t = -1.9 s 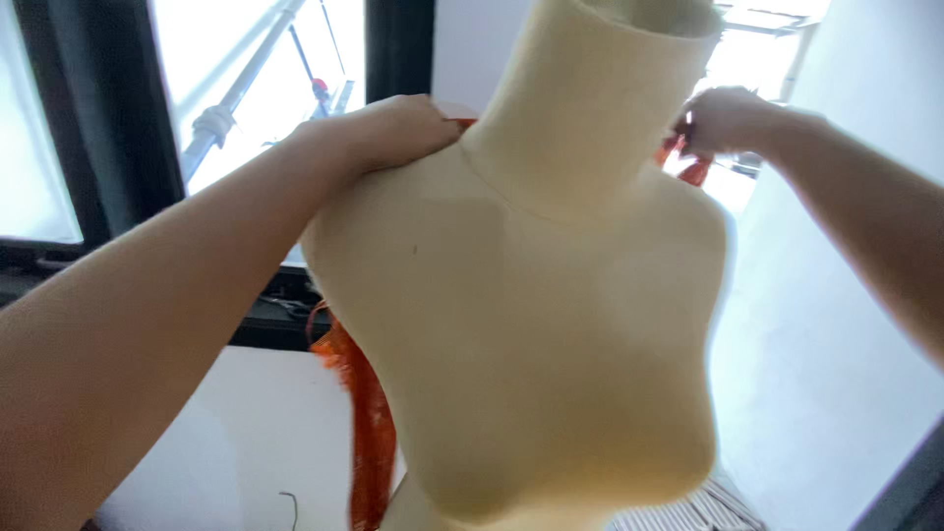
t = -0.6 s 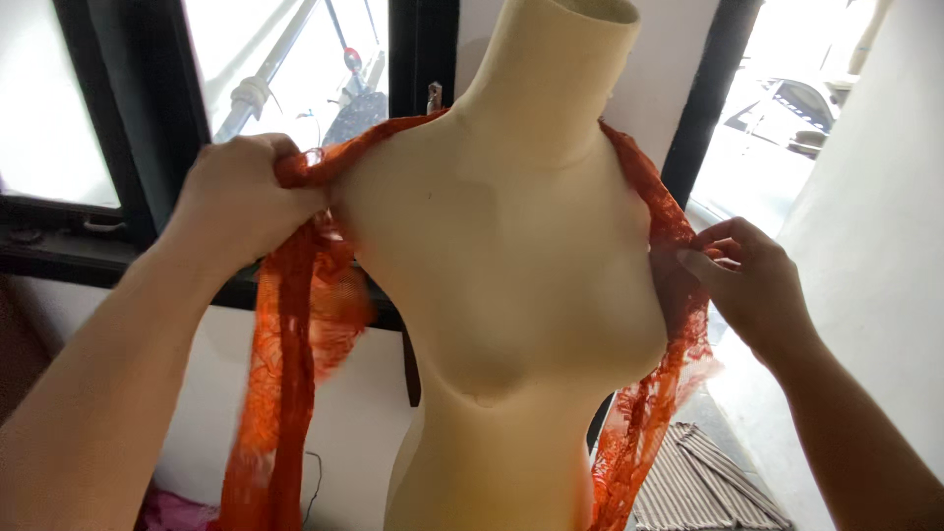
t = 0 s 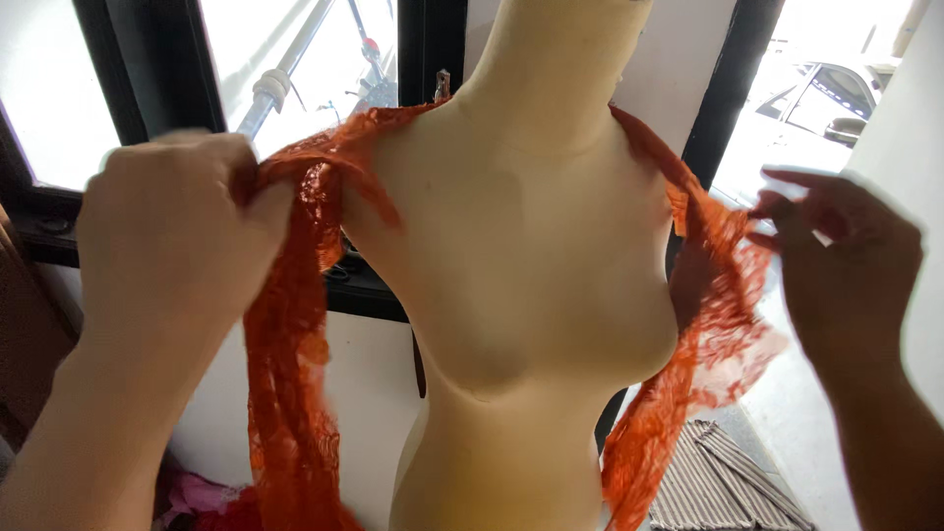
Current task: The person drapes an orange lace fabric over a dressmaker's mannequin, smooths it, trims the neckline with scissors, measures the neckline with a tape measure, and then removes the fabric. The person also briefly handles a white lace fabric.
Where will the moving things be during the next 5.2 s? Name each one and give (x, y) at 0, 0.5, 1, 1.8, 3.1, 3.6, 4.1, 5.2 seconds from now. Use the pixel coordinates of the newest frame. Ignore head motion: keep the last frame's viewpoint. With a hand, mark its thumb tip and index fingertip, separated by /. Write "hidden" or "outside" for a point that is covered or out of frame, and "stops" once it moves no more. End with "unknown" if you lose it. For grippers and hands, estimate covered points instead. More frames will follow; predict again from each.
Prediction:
orange lace garment: (302, 295) (446, 238) (472, 304) (509, 300) (505, 321) (498, 330) (516, 319) (496, 311)
left hand: (281, 169)/(246, 178) (544, 328)/(512, 344) (375, 116)/(377, 149) (360, 133)/(371, 135) (483, 321)/(471, 293) (487, 289)/(508, 236) (371, 150)/(387, 170) (369, 129)/(392, 141)
right hand: (771, 200)/(771, 173) (635, 204)/(612, 208) (665, 137)/(652, 152) (658, 113)/(659, 110) (506, 332)/(532, 324) (511, 353)/(519, 290) (710, 159)/(701, 183) (691, 154)/(688, 157)

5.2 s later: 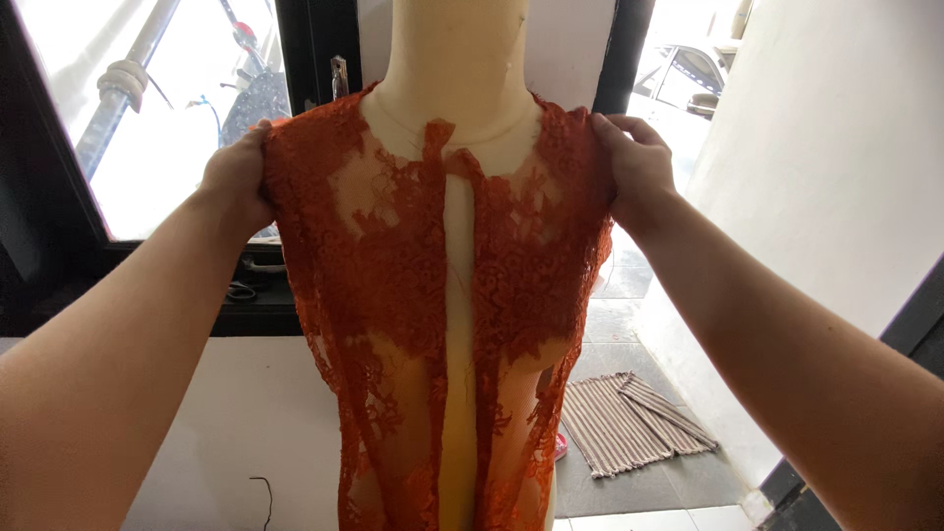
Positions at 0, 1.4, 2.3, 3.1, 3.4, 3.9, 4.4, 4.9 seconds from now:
orange lace garment: (435, 302) (429, 318) (447, 317) (436, 326) (436, 335) (440, 331) (434, 331) (446, 325)
left hand: (258, 119)/(289, 130) (385, 177)/(359, 118) (440, 340)/(431, 338) (430, 358)/(431, 294) (412, 339)/(397, 277) (409, 316)/(404, 259) (413, 359)/(396, 298) (424, 364)/(406, 301)
right hand: (603, 121)/(600, 125) (497, 166)/(540, 107) (474, 334)/(490, 321) (452, 357)/(454, 289) (467, 337)/(489, 274) (492, 311)/(509, 251) (475, 393)/(489, 334) (492, 375)/(525, 302)

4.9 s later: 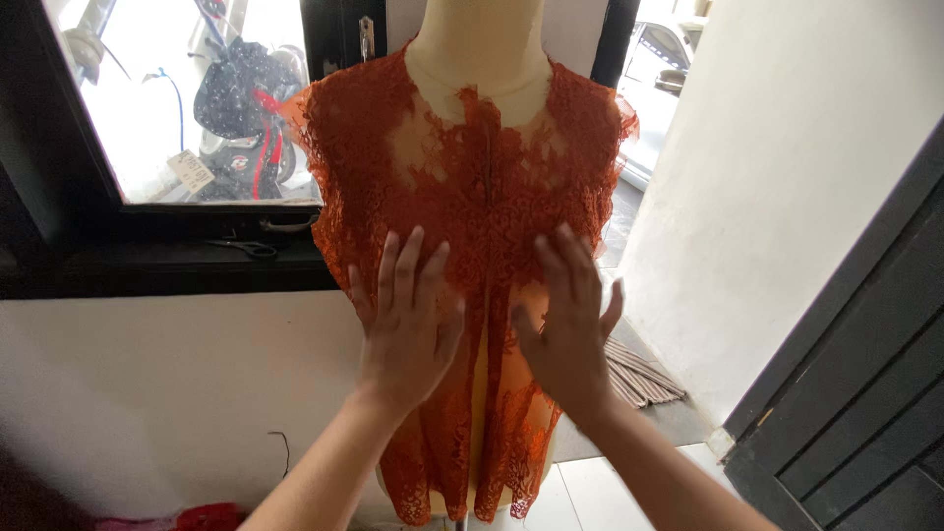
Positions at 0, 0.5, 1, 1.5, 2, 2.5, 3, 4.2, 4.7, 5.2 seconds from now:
orange lace garment: (475, 265) (479, 264) (484, 259) (483, 280) (471, 242) (482, 240) (481, 244) (474, 256) (477, 257) (460, 228)
left hand: (455, 302)/(439, 245) (453, 269)/(435, 218) (465, 259)/(453, 205) (479, 260)/(469, 205) (383, 152)/(373, 123) (385, 57)/(389, 69) (372, 65)/(373, 87) (319, 74)/(322, 85) (316, 87)/(329, 104) (445, 225)/(423, 216)
right hand: (516, 309)/(545, 242) (512, 279)/(542, 212) (507, 252)/(516, 192) (466, 201)/(468, 148) (539, 131)/(545, 115) (572, 51)/(572, 55) (566, 42)/(563, 48) (633, 105)/(615, 111) (632, 109)/(617, 118) (518, 162)/(527, 175)

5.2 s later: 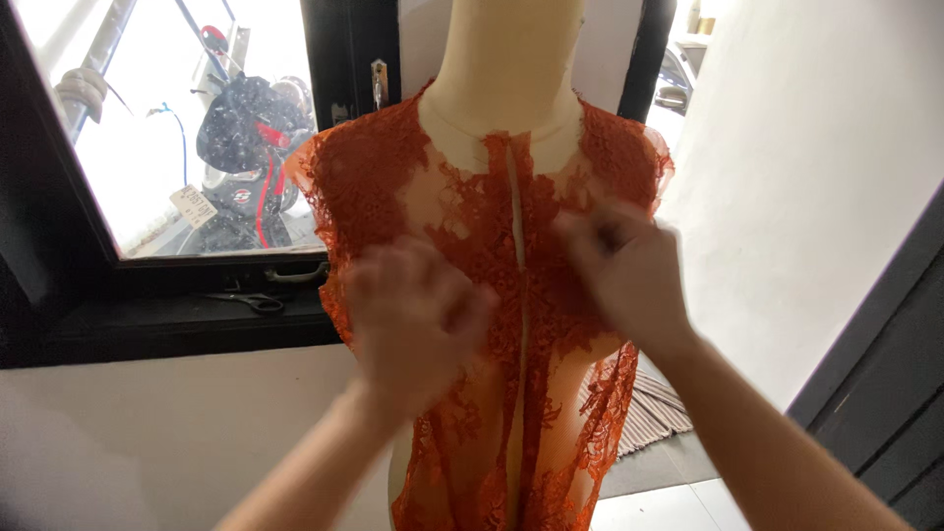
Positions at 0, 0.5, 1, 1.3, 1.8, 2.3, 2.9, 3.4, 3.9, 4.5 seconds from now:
orange lace garment: (501, 302) (506, 295) (505, 276) (503, 278) (506, 312) (502, 312) (493, 309) (488, 311) (477, 312) (461, 305)
left hand: (484, 299)/(458, 288) (522, 344)/(505, 314) (561, 330)/(541, 303) (564, 332)/(548, 298) (469, 297)/(455, 262) (451, 284)/(421, 228) (394, 245)/(361, 213) (333, 197)/(317, 155) (373, 247)/(371, 195) (321, 302)/(316, 283)
right hand: (564, 225)/(572, 237) (537, 281)/(557, 281) (544, 264)/(556, 266) (544, 266)/(553, 271) (521, 262)/(544, 248) (534, 238)/(553, 242) (537, 239)/(558, 241) (534, 242)/(553, 244) (530, 248)/(546, 245) (536, 241)/(548, 232)

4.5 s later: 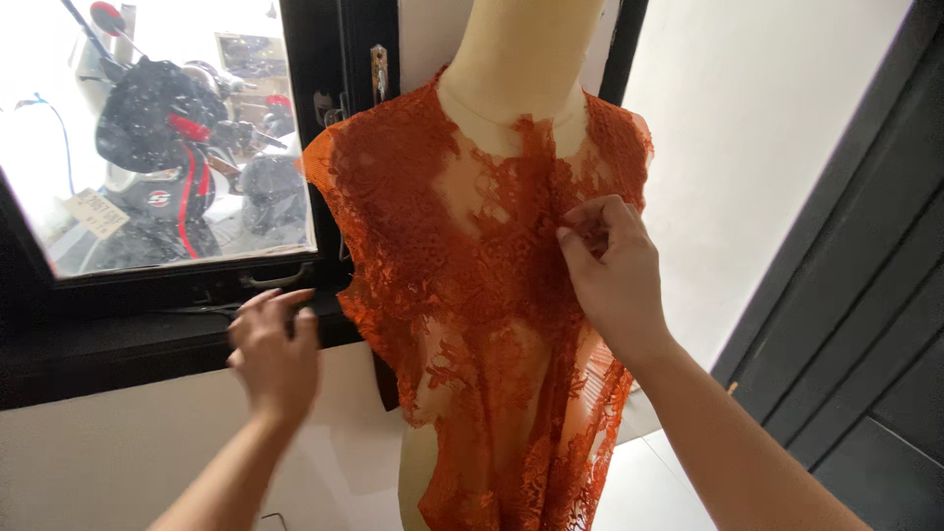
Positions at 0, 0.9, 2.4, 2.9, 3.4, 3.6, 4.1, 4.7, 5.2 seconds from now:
orange lace garment: (490, 302) (500, 297) (585, 320) (585, 320) (572, 324) (573, 324) (581, 328) (556, 330) (557, 327)
black-handled scissors: (211, 310) (259, 307) (732, 266) (693, 290) (700, 292) (698, 296) (679, 281) (647, 273) (625, 253)
left hand: (311, 316)/(302, 295) (246, 328)/(259, 305) (673, 354)/(717, 296) (566, 285)/(563, 245) (525, 246)/(515, 224) (524, 241)/(516, 232) (547, 208)/(521, 207) (505, 166)/(494, 180) (519, 166)/(491, 166)
right hand: (564, 231)/(574, 221) (615, 258)/(616, 255) (733, 239)/(709, 255) (690, 295)/(641, 281) (684, 308)/(650, 315) (685, 315)/(649, 323) (694, 300)/(647, 307) (662, 296)/(633, 288) (635, 277)/(608, 264)

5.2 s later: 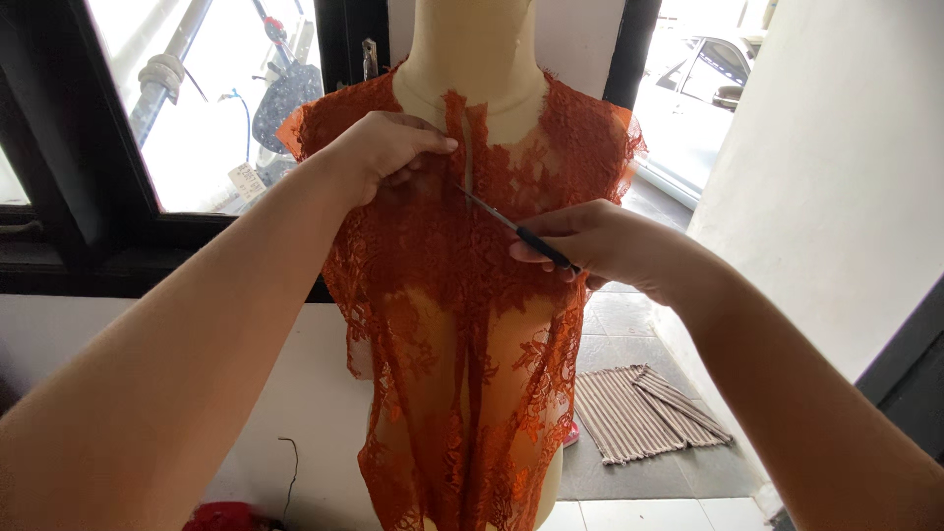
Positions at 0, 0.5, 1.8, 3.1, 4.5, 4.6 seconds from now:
orange lace garment: (465, 295) (468, 295) (474, 280) (481, 282) (442, 279) (440, 278)
black-handled scissors: (519, 232) (517, 226) (480, 211) (517, 213) (487, 265) (487, 261)
left hand: (456, 143)/(445, 142) (458, 146)/(445, 141) (485, 125)/(464, 121) (452, 81)/(413, 81) (517, 197)/(489, 206) (513, 193)/(490, 202)
right hand: (509, 252)/(517, 243) (507, 246)/(516, 243) (466, 221)/(471, 226) (504, 217)/(509, 225) (486, 270)/(459, 275) (486, 267)/(459, 272)

